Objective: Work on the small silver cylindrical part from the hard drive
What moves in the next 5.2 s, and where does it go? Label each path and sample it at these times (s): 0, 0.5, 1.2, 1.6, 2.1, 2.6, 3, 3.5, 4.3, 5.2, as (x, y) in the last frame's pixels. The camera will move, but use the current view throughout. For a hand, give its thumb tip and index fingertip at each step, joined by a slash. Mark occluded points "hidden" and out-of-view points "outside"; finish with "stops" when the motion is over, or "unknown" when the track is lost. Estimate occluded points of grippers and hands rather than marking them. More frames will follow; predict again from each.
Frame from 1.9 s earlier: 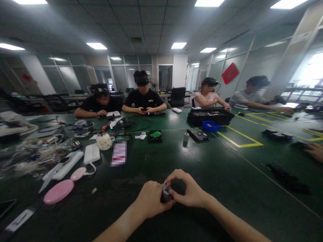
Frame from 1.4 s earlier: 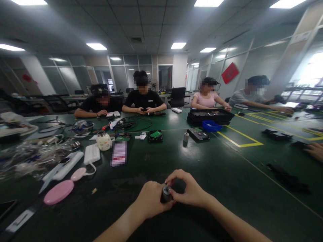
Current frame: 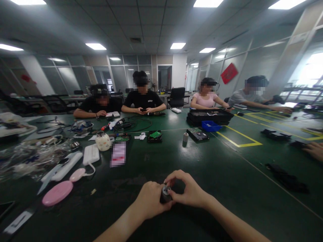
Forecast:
right hand: (170, 192)/(165, 184) (170, 192)/(166, 183) (168, 187)/(170, 184) (169, 185)/(171, 184) (170, 190)/(167, 181) (170, 193)/(165, 181) (170, 188)/(168, 175) (174, 186)/(166, 171) (172, 187)/(168, 169) (171, 193)/(164, 176)

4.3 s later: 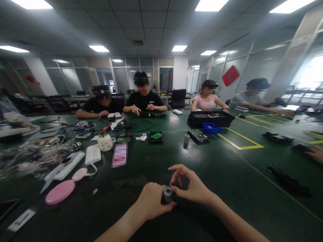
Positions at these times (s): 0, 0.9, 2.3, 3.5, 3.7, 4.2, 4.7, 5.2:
right hand: (173, 189)/(169, 170) (172, 194)/(165, 177) (172, 194)/(166, 178) (166, 192)/(164, 180) (170, 189)/(168, 174) (171, 194)/(166, 180) stops

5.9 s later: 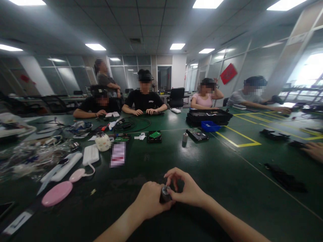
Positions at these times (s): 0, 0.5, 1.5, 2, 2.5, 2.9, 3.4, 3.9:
right hand: (169, 194)/(165, 178) (168, 192)/(165, 179) (168, 193)/(165, 177) (165, 192)/(162, 180) (161, 191)/(164, 182) (162, 193)/(164, 184) (165, 196)/(167, 187) (166, 197)/(172, 188)

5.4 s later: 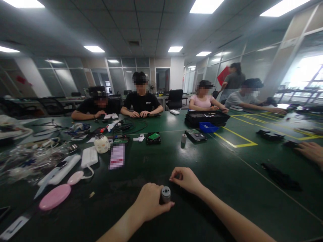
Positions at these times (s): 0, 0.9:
right hand: (171, 180)/(171, 180) (163, 188)/(168, 183)

